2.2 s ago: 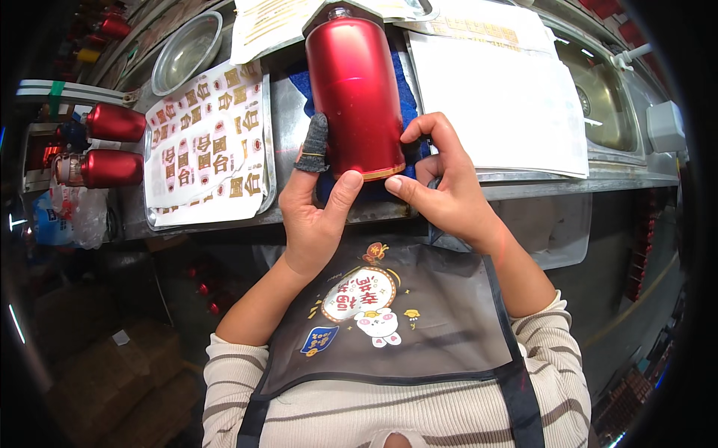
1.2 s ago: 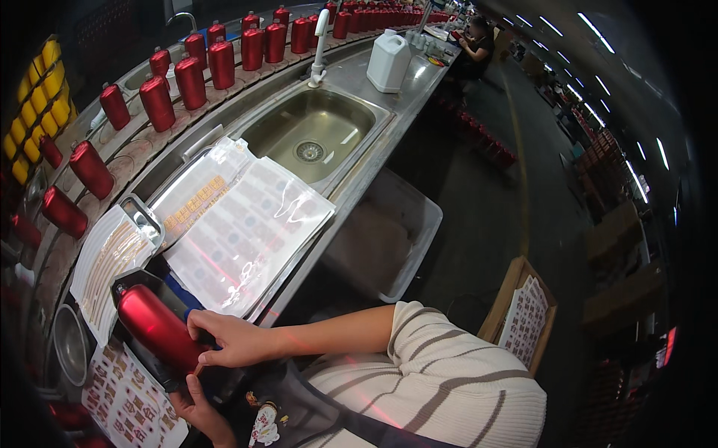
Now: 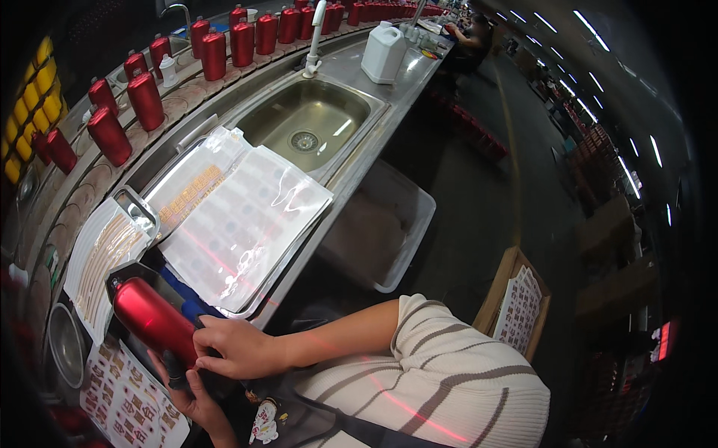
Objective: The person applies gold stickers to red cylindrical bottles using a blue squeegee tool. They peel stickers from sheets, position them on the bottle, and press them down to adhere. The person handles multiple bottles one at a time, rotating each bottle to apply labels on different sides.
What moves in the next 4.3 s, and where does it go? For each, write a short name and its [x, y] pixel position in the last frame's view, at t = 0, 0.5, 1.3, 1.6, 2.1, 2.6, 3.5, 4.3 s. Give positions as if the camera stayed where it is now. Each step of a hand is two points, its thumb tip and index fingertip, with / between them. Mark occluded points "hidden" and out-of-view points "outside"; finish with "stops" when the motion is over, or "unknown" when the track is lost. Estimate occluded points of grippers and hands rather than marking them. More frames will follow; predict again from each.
left hand: [185, 372]/[164, 351] [185, 372]/[163, 352] [203, 369]/[169, 349] [202, 370]/[166, 351] [205, 369]/[167, 351] [203, 369]/[163, 353] [204, 365]/[164, 353] [224, 381]/[204, 366]
right hand: [203, 365]/[211, 356] [203, 359]/[212, 351] [208, 368]/[199, 320] [207, 363]/[201, 322] [209, 354]/[201, 322] [211, 358]/[199, 327] [207, 347]/[199, 325] [208, 344]/[198, 324]

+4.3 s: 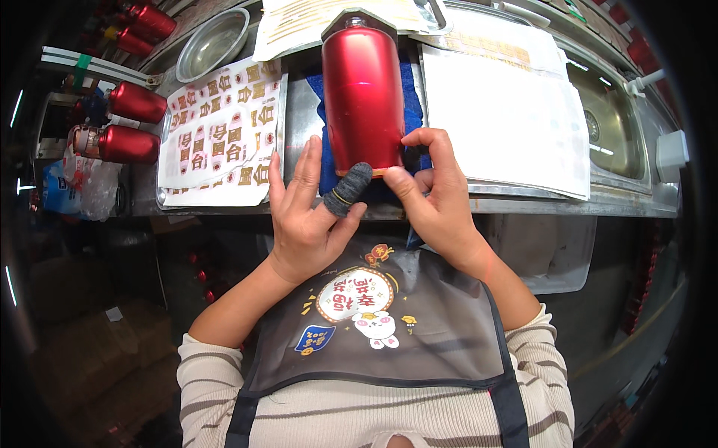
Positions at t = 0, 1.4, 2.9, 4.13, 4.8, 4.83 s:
red cylindrical bottle: [363, 99] [361, 95] [378, 108] [380, 107] [381, 97] [382, 99]
blue squeegee: [415, 224] hidden [559, 115] [578, 103] [537, 123] [535, 125]
small square gold sticker: hidden hidden [546, 80] [542, 63] [437, 79] [433, 81]
left hand: [353, 208]/[358, 176] [368, 168]/[359, 109] [380, 191]/[355, 111] [390, 191]/[342, 103] [402, 170]/[346, 84] [400, 171]/[347, 87]
right hand: [393, 166]/[406, 141] [392, 209]/[374, 192] [547, 77]/[546, 69] [553, 59]/[554, 53] [457, 71]/[462, 53] [453, 73]/[457, 54]

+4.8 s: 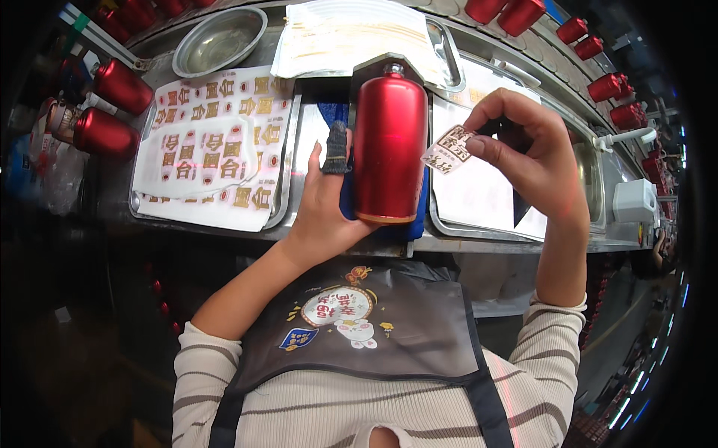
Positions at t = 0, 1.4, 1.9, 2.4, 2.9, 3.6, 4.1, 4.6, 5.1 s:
blue squeegee: [522, 199] [450, 184] [454, 186] [455, 189] [451, 193] [452, 194] [450, 192] [435, 140] [412, 89]
small square gold sticker: [449, 149] [395, 135] [398, 138] [398, 139] [397, 138] [398, 139] [393, 138] stops
left hand: [393, 211]/[364, 130] [391, 152]/[365, 127] [392, 156]/[364, 115] [389, 155]/[364, 114] [391, 147]/[364, 111] [391, 148]/[365, 112] [390, 141]/[364, 105] [399, 163]/[368, 115] [351, 152]/[358, 119]
right hand: [468, 147]/[474, 130] [406, 120]/[425, 96] [408, 127]/[426, 98] [412, 126]/[426, 97] [407, 134]/[426, 98] [408, 134]/[426, 99] [415, 127]/[427, 99] [435, 137]/[439, 101] [398, 136]/[399, 121]

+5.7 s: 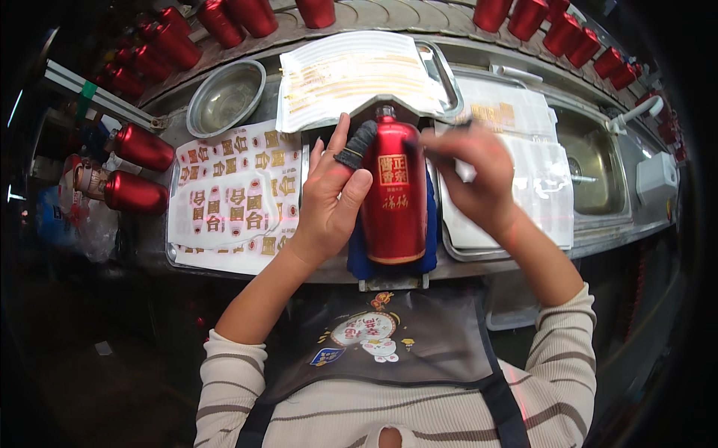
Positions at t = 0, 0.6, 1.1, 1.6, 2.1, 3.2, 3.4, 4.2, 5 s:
blue squeegee: [432, 150] [418, 247] [449, 240] [495, 206] [489, 205] [486, 216] [486, 217] [487, 214] [477, 225]
large gold two-character sticker: hidden hidden hidden hidden hidden hidden hidden [264, 174] [238, 102]
left hand: [362, 173]/[370, 148] [410, 261]/[381, 181] [412, 256]/[394, 185] [321, 216]/[292, 172] [207, 199]/[199, 188] [256, 167]/[253, 157] [251, 177]/[247, 162] [255, 173]/[252, 161] [220, 85]/[216, 79]
right hand: [417, 200]/[411, 188] [427, 233]/[419, 210] [421, 204]/[431, 198] [495, 158]/[484, 179] [500, 168]/[485, 170] [497, 183]/[485, 183] [496, 183]/[484, 182] [493, 183]/[484, 181] [480, 195]/[474, 194]

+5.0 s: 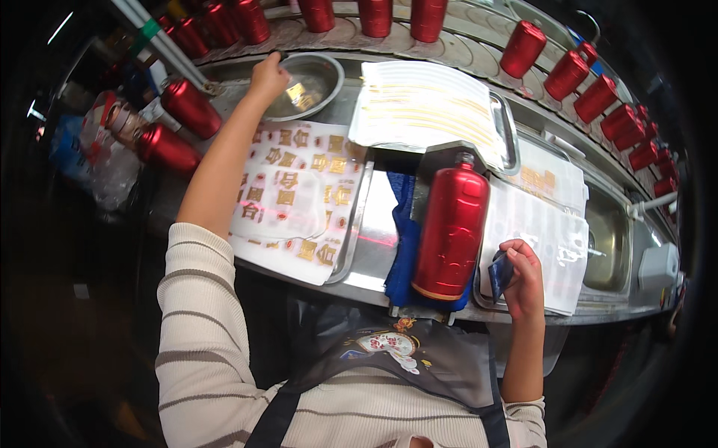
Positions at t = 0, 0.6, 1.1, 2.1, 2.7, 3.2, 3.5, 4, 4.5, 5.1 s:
blue squeegee: [500, 274] [483, 293] [472, 289] [469, 290] [482, 278] [480, 248] [481, 244] [480, 246] [480, 247] [487, 271]
large gold two-character sticker: [297, 95] [351, 165] [446, 223] [447, 222] [445, 225] [450, 226] [450, 227] [448, 227] [447, 227] [450, 221]
left hand: [285, 73]/[282, 66] [341, 139]/[345, 114] [458, 177]/[452, 169] [462, 175]/[455, 164] [438, 174]/[425, 143] [454, 223]/[429, 168] [451, 207]/[433, 166] [450, 177]/[438, 162] [455, 173]/[440, 162] [448, 202]/[424, 187]
right hand: [510, 249]/[505, 246] [458, 258]/[474, 215] [458, 239]/[466, 210] [454, 242]/[468, 213] [469, 227]/[477, 202] [459, 184]/[471, 169] [471, 180]/[473, 168] [464, 178]/[467, 171] [461, 187]/[466, 174] [474, 213]/[481, 190]

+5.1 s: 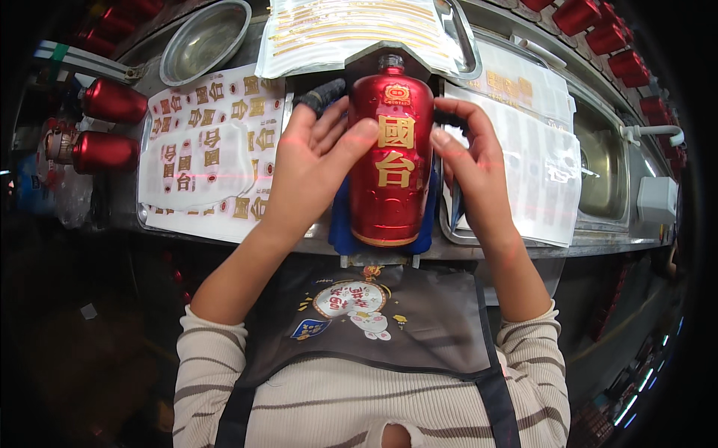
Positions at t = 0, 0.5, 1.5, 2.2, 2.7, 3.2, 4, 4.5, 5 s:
blue squeegee: [455, 202] [439, 220] [486, 144] [437, 113] [421, 171] [451, 165] [420, 227] [418, 227] [429, 220]
left hand: [382, 120]/[355, 107] [389, 172]/[350, 147] [397, 180]/[363, 131] [402, 179]/[367, 130] [370, 169]/[358, 122] [382, 182]/[388, 142] [360, 185]/[368, 153] [357, 150]/[355, 127] [393, 120]/[372, 115]
right hand: [426, 130]/[436, 100] [408, 164]/[433, 116] [498, 120]/[488, 114] [429, 103]/[436, 77] [425, 197]/[421, 186] [451, 161]/[462, 151] [404, 169]/[434, 152] [402, 172]/[432, 150] [415, 163]/[434, 148]

